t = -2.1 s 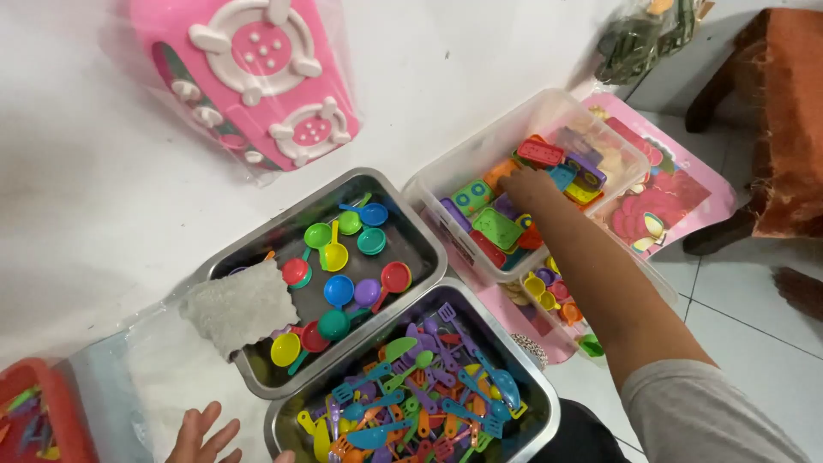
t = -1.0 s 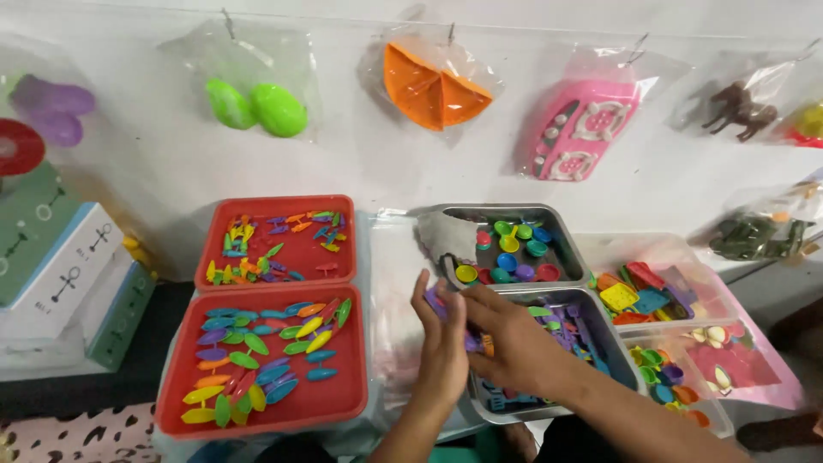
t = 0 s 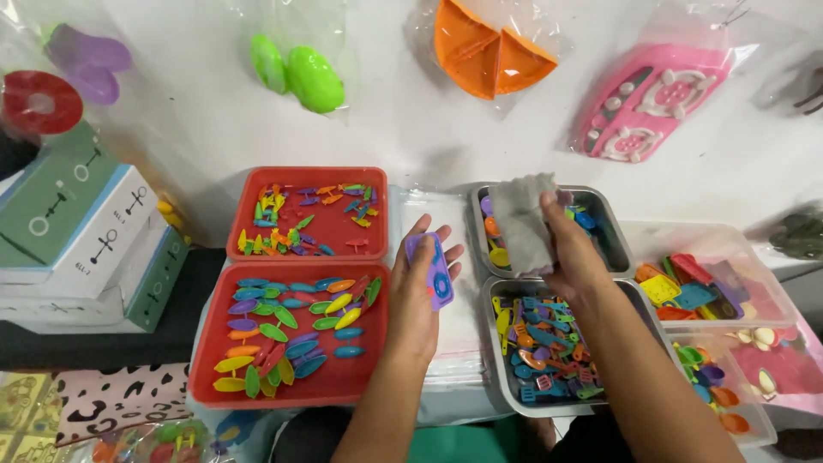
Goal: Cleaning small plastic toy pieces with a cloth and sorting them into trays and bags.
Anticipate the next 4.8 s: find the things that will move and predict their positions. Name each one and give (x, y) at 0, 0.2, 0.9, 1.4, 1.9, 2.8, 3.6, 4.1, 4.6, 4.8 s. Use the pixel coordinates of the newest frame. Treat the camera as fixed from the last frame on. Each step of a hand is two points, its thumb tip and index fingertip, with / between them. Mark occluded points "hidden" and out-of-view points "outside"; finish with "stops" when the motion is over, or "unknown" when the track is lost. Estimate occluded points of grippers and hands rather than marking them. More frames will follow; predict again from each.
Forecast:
purple toy stove: (432, 270) (458, 277) (460, 264) (459, 264) (477, 261) (473, 296) (463, 266) (435, 268) (433, 273) (451, 270)
grey cleaning cloth: (523, 224) (514, 260) (466, 309) (469, 308) (467, 304) (484, 277) (473, 298) (449, 333) (464, 324) (472, 306)
left hand: (424, 239)/(424, 218) (433, 242)/(450, 225) (428, 258)/(467, 231) (425, 263)/(465, 231) (454, 267)/(481, 244) (446, 261)/(473, 274) (448, 257)/(469, 233) (403, 258)/(426, 224) (392, 251)/(429, 221) (414, 252)/(454, 230)
right hand: (541, 192)/(532, 201) (525, 257)/(522, 246) (489, 327)/(476, 288) (489, 325)/(477, 288) (492, 308)/(485, 274) (509, 305)/(495, 255) (493, 326)/(483, 279) (478, 345)/(461, 311) (480, 329)/(473, 293) (492, 322)/(479, 283)

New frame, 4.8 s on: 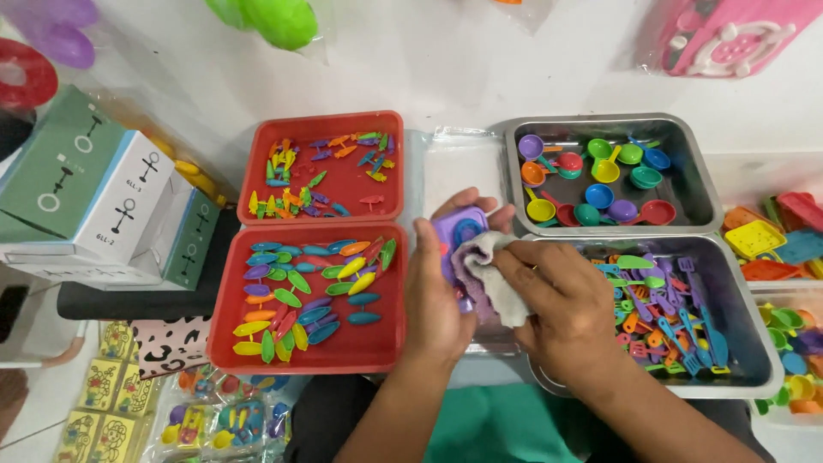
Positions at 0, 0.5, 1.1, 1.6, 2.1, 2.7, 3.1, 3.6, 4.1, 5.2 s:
purple toy stove: (458, 242) (494, 284) (488, 290) (474, 283) (417, 243) (438, 230) (446, 238) (456, 248) hidden (425, 247)
grey cleaning cloth: (491, 279) (509, 265) (506, 280) (504, 256) (447, 314) (464, 290) (489, 267) (491, 264) (517, 263) (486, 277)
left hand: (409, 222)/(465, 190) (431, 240)/(519, 208) (465, 243)/(512, 243) (454, 214)/(497, 216) (354, 225)/(396, 201) (384, 232)/(450, 197) (430, 236)/(484, 197) (417, 237)/(481, 192) (471, 243)/(507, 200) (349, 234)/(421, 194)
right hand: (509, 303)/(492, 259) (497, 293)/(491, 255) (516, 276)/(492, 261) (520, 275)/(488, 245) (457, 339)/(443, 302) (477, 323)/(450, 275) (495, 310)/(467, 249) (496, 297)/(475, 244) (525, 291)/(504, 237) (485, 313)/(471, 273)

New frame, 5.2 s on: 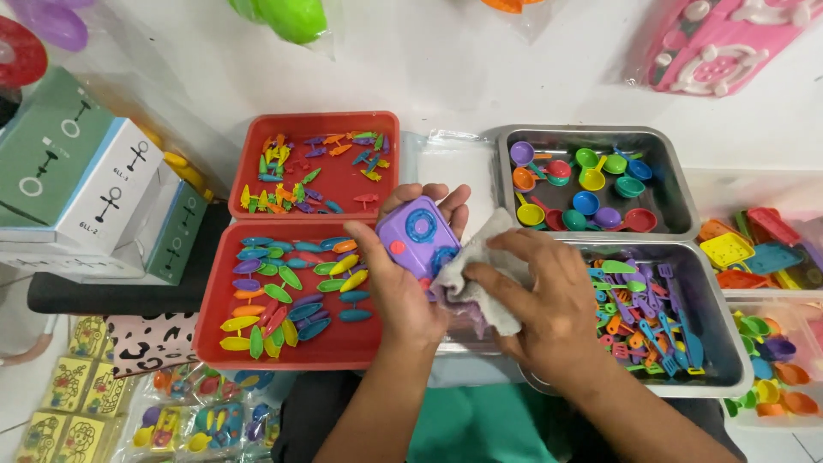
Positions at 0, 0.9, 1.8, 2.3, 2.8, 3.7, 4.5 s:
purple toy stove: (422, 244) (458, 252) (485, 294) (527, 255) (500, 242) (430, 238) (466, 238)
grey cleaning cloth: (480, 277) (498, 268) (503, 277) (578, 228) (569, 237) (470, 324) (491, 283)
left hand: (347, 229)/(419, 193) (414, 224)/(474, 182) (483, 229)/(510, 244) (553, 275)/(519, 195) (525, 256)/(489, 186) (408, 211)/(423, 169) (435, 223)/(482, 178)
right hand: (478, 311)/(466, 272) (505, 298)/(492, 240) (516, 269)/(487, 241) (533, 243)/(537, 222) (554, 242)/(547, 211) (494, 339)/(456, 293) (506, 303)/(479, 251)

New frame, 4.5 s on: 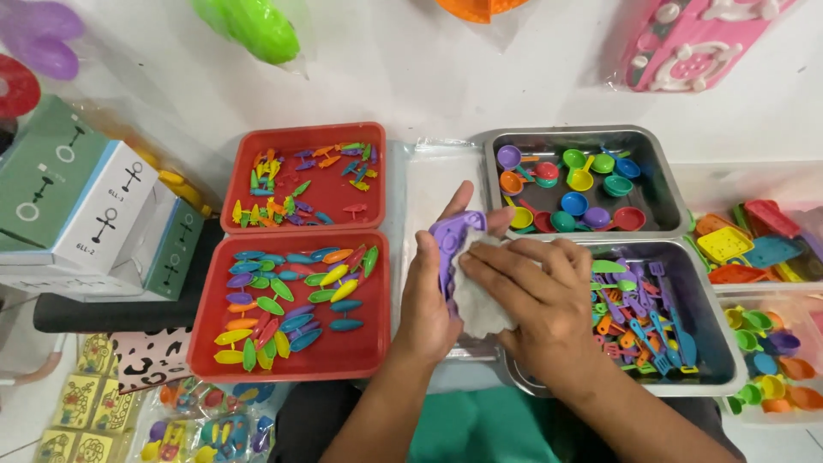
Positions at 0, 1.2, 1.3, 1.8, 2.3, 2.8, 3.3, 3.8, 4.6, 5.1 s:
purple toy stove: (451, 247) (460, 244) (468, 237) (480, 240) (474, 250) (452, 263) (447, 262) (462, 252) (459, 254) (436, 259)
grey cleaning cloth: (478, 291) (484, 294) (485, 299) (492, 295) (500, 291) (502, 293) (488, 295) (478, 321) (481, 325) (480, 341)
left hand: (419, 234)/(466, 188) (428, 235)/(466, 192) (444, 240)/(478, 196) (449, 244)/(486, 201) (455, 245)/(486, 207) (426, 236)/(470, 202) (415, 235)/(464, 201) (423, 243)/(476, 209) (423, 237)/(472, 208) (392, 247)/(443, 200)
right hand: (495, 309)/(464, 260) (477, 309)/(466, 270) (475, 306)/(467, 272) (488, 303)/(484, 266) (497, 295)/(488, 256) (495, 288)/(477, 275) (472, 284)/(462, 278) (475, 314)/(455, 295) (490, 323)/(459, 296) (463, 352)/(454, 321)

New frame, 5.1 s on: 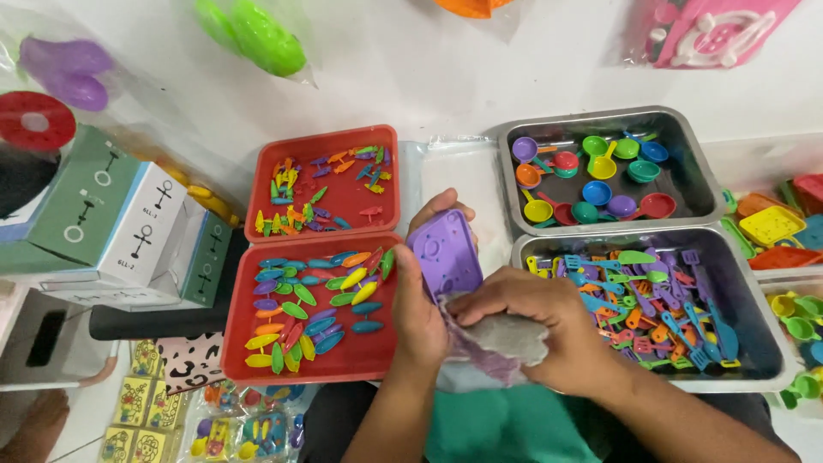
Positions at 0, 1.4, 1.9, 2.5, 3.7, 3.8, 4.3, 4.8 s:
purple toy stove: (445, 257) (467, 252) (447, 257) (448, 256) (484, 269) (484, 253) (493, 248) (486, 244)
grey cleaning cloth: (495, 338) (501, 306) (521, 316) (498, 311) (547, 274) (516, 288) (516, 280) (507, 307)
left hand: (399, 248)/(449, 195) (436, 249)/(488, 204) (410, 240)/(460, 194) (405, 250)/(455, 194) (446, 241)/(490, 200) (451, 243)/(492, 200) (459, 241)/(498, 194) (450, 235)/(499, 199)
right hand: (479, 350)/(466, 319) (500, 302)/(482, 272) (500, 315)/(484, 288) (498, 319)/(474, 289) (511, 269)/(506, 251) (502, 279)/(495, 261) (500, 268)/(494, 256) (504, 320)/(481, 292)

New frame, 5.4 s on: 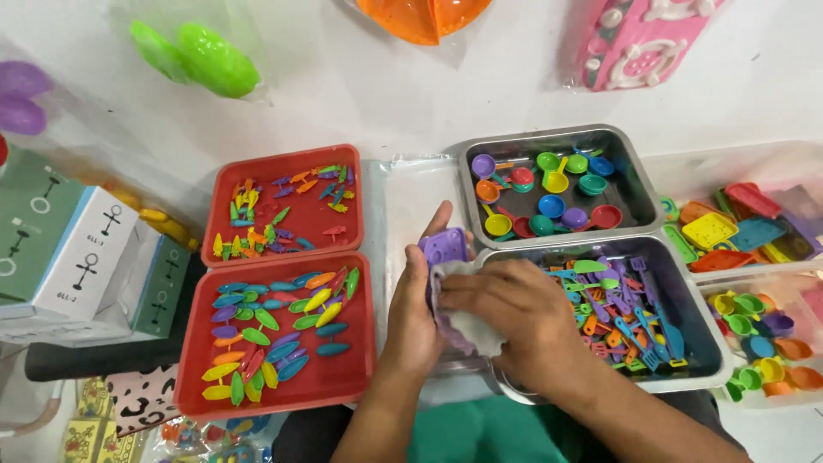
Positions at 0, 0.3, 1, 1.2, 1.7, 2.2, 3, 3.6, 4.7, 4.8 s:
purple toy stove: (444, 253) (428, 270) (424, 270) (411, 249) (392, 252) (371, 256) (380, 275) (357, 266) (467, 277) (477, 265)
grey cleaning cloth: (465, 311) (539, 263) (547, 231) (426, 290) (441, 285) (407, 314) (427, 288) (431, 331) (638, 202) (658, 210)
left hand: (408, 246)/(444, 206) (411, 248)/(399, 207) (382, 246)/(418, 206) (386, 247)/(435, 208) (384, 257)/(448, 223) (316, 244)/(377, 193) (331, 258)/(364, 204) (315, 251)/(328, 213) (482, 269)/(474, 231) (487, 261)/(482, 228)
right hand: (474, 323)/(454, 292) (535, 242)/(543, 225) (538, 238)/(548, 224) (446, 328)/(424, 271) (448, 332)/(411, 271) (407, 367)/(376, 311) (429, 319)/(404, 276) (441, 342)/(414, 290) (658, 180)/(650, 180) (663, 189)/(663, 184)

